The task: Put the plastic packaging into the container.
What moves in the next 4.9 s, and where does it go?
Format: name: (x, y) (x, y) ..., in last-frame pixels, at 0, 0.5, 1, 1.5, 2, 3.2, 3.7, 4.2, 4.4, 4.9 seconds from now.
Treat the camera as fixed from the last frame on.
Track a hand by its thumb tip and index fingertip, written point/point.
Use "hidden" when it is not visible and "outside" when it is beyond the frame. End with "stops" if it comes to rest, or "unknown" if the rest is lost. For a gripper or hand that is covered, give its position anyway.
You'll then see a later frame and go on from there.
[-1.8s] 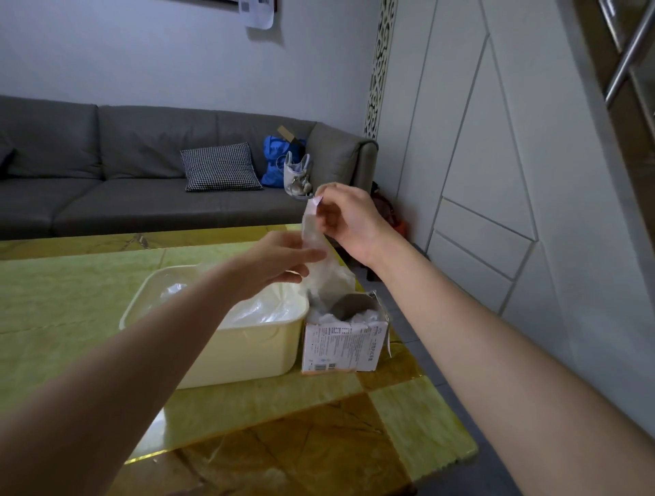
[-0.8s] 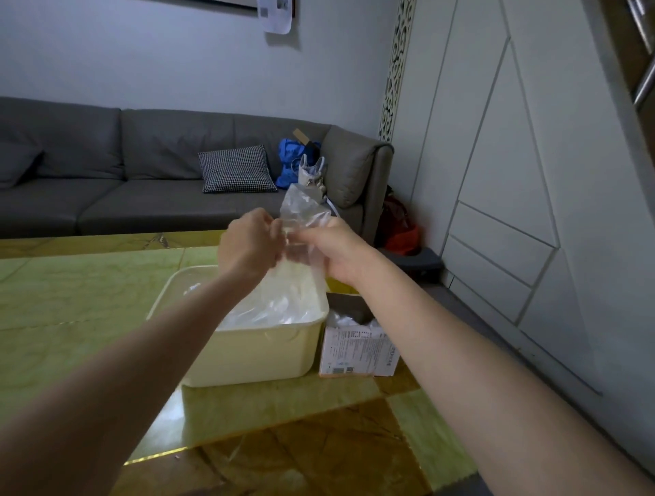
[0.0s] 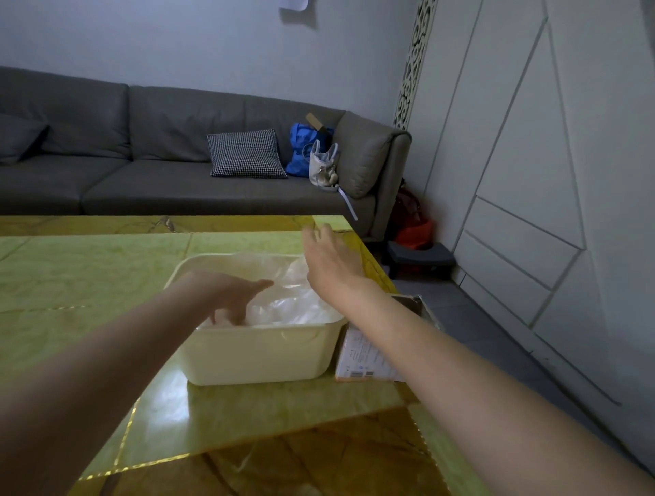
clear thin plastic glove: (281, 300) (268, 300) hidden hidden hidden hidden hidden hidden hidden hidden
clear thin plastic glove: hidden hidden hidden (381, 310) (394, 276) (272, 294) (282, 308) hidden hidden hidden
left hand: (239, 325)/(270, 276) (225, 308)/(246, 272) (365, 320)/(369, 307) (363, 326)/(371, 312) (378, 315)/(387, 309) (278, 253)/(290, 222) (258, 329)/(269, 267) (342, 288)/(348, 282) (368, 320)/(362, 305) (369, 325)/(368, 317)
right hand: (322, 264)/(305, 228) (310, 310)/(306, 294) (368, 328)/(375, 322) (387, 289)/(387, 303) (390, 239)/(389, 245) (316, 243)/(310, 247) (283, 281)/(277, 266) (365, 275)/(368, 284) (360, 325)/(366, 320) (391, 287)/(388, 306)

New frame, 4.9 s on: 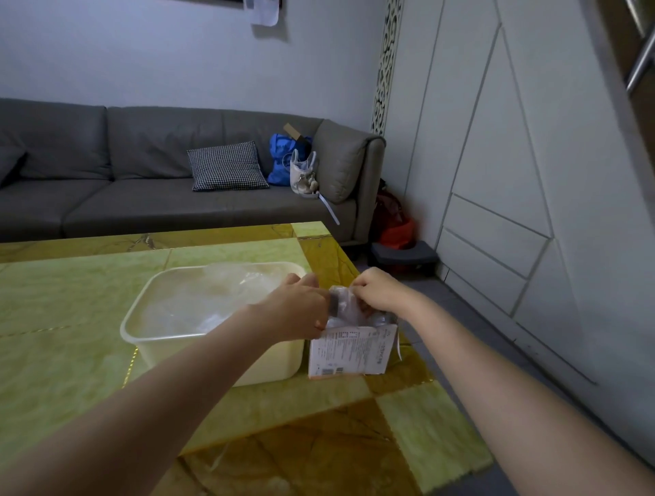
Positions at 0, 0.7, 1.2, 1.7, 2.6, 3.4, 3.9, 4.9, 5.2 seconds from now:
clear thin plastic glove: (348, 307) (354, 279) (309, 243) (235, 280) (237, 308) hidden hidden hidden hidden
clear thin plastic glove: hidden hidden hidden hidden hidden hidden (358, 305) (289, 230) (297, 239)
left hand: (329, 323)/(331, 316) (340, 256)/(340, 222) (294, 228)/(290, 243) (169, 240)/(153, 225) (193, 329)/(212, 286) (327, 330)/(332, 315) (333, 329)/(339, 316) (275, 238)/(282, 245) (237, 259)/(244, 254)
right hand: (352, 286)/(351, 305) (340, 234)/(345, 245) (330, 204)/(323, 207) (298, 235)/(297, 243) (280, 309)/(278, 305) (334, 316)/(337, 320) (354, 283)/(351, 286) (288, 266)/(291, 265) (336, 219)/(333, 225)

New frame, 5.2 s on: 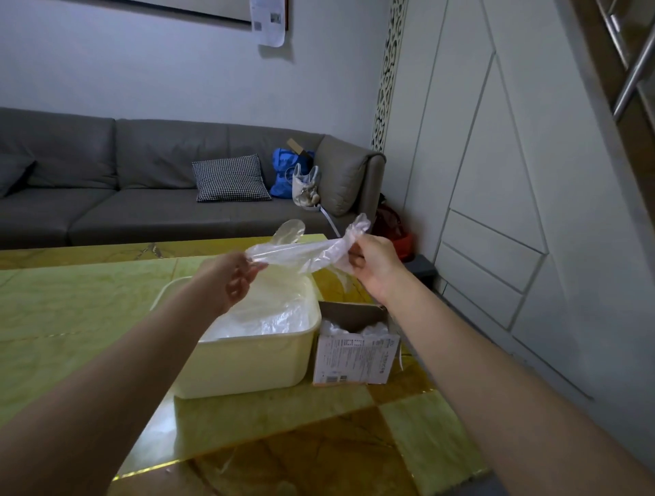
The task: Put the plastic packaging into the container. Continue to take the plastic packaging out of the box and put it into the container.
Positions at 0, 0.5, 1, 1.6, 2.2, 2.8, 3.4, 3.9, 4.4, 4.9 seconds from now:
clear thin plastic glove: (307, 252) (275, 271) (252, 240) (254, 308) (243, 317) hidden hidden hidden hidden hidden
left hand: (250, 269)/(256, 265) (276, 240)/(283, 243) (235, 245)/(239, 248) (214, 341)/(243, 297) (202, 340)/(221, 300) (324, 311)/(331, 307) (314, 335)/(310, 331) (309, 342)/(306, 336) (304, 334)/(296, 335) (272, 341)/(268, 337)
right hand: (343, 233)/(341, 239) (258, 260)/(269, 240) (279, 203)/(271, 203) (290, 296)/(271, 283) (283, 330)/(275, 314) (330, 331)/(337, 327) (315, 324)/(313, 327) (303, 310)/(321, 317) (305, 316)/(307, 327) (271, 309)/(273, 322)

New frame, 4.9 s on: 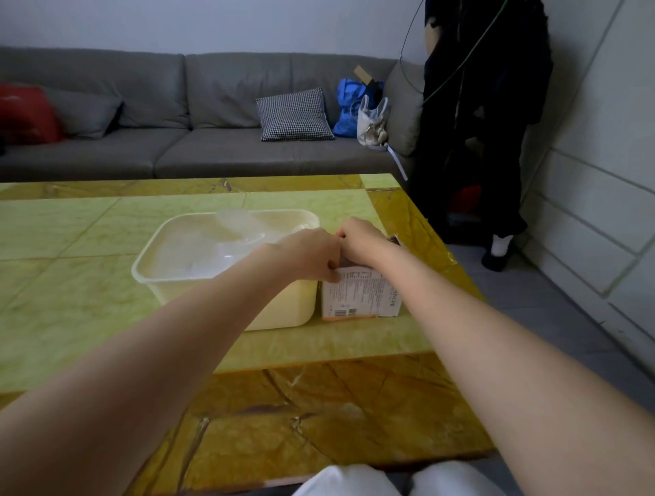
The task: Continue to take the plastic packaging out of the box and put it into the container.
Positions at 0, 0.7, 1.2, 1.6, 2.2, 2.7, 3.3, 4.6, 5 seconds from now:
clear thin plastic glove: hidden (336, 242) (312, 222) (325, 214) (330, 234) (325, 223) (322, 228) (250, 237) (255, 247)
left hand: (341, 273)/(336, 269) (325, 211)/(317, 216) (284, 187)/(288, 190) (295, 185)/(297, 189) (299, 203)/(309, 205) (296, 187)/(287, 197) (322, 217)/(311, 228) (209, 201)/(201, 193) (234, 273)/(244, 239)
right hand: (341, 242)/(344, 254) (324, 190)/(322, 211) (342, 233)/(336, 231) (349, 240)/(352, 255) (302, 190)/(315, 212) (344, 185)/(341, 195) (335, 191)/(332, 189) (308, 224)/(300, 236) (303, 244)/(294, 251)

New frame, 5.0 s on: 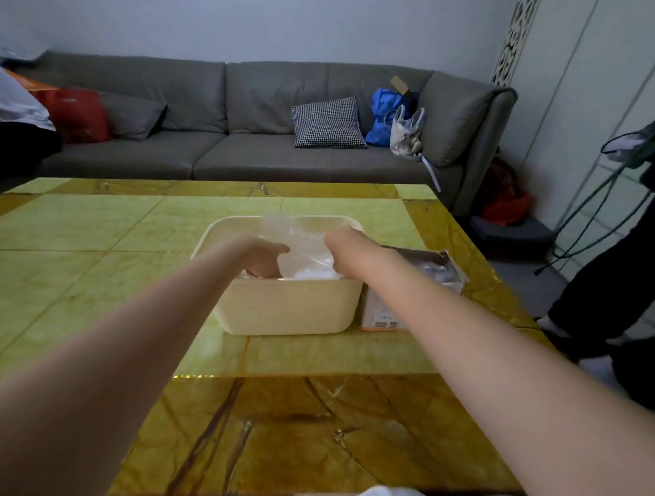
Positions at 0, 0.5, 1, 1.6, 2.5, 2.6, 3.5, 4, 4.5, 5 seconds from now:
clear thin plastic glove: hidden hidden hidden hidden (393, 240) (398, 228) (399, 236) (371, 174) (302, 246) (321, 258)
left hand: (280, 278)/(289, 244) (279, 270)/(261, 250) (308, 208)/(307, 197) (389, 259)/(388, 254) (377, 211)/(371, 235) (375, 205)/(370, 226) (386, 187)/(382, 190) (374, 202)/(374, 209) (254, 197)/(253, 196) (316, 272)/(323, 243)
right hand: (350, 253)/(342, 260) (345, 261)/(336, 264) (356, 218)/(356, 224) (383, 258)/(396, 268) (403, 228)/(403, 224) (427, 217)/(420, 216) (380, 210)/(363, 161) (390, 108)/(390, 132) (366, 217)/(365, 222) (338, 225)/(325, 228)

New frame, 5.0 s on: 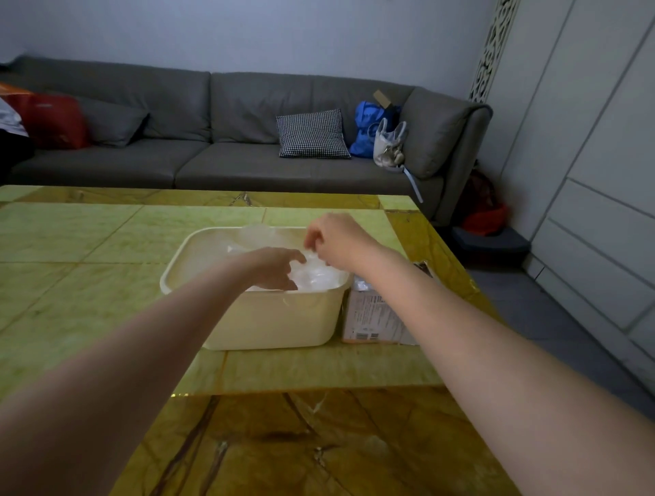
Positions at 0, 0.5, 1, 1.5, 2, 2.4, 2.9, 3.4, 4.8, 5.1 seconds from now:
clear thin plastic glove: hidden hidden hidden hidden (442, 286) (442, 274) (444, 273) (456, 260) (408, 193) (420, 222)
left hand: (297, 285)/(304, 255) (327, 305)/(334, 280) (393, 303)/(389, 280) (422, 299)/(418, 292) (428, 286)/(434, 275) (434, 295)/(440, 274) (437, 305)/(446, 274) (438, 304)/(447, 278) (388, 189)/(384, 192) (413, 220)/(410, 219)
right hand: (318, 237)/(305, 240) (355, 256)/(360, 264) (420, 287)/(424, 281) (416, 287)/(419, 292) (430, 268)/(429, 267) (441, 242)/(438, 250) (439, 258)/(444, 255) (464, 230)/(445, 239) (481, 202)/(471, 211) (409, 177)/(421, 188)

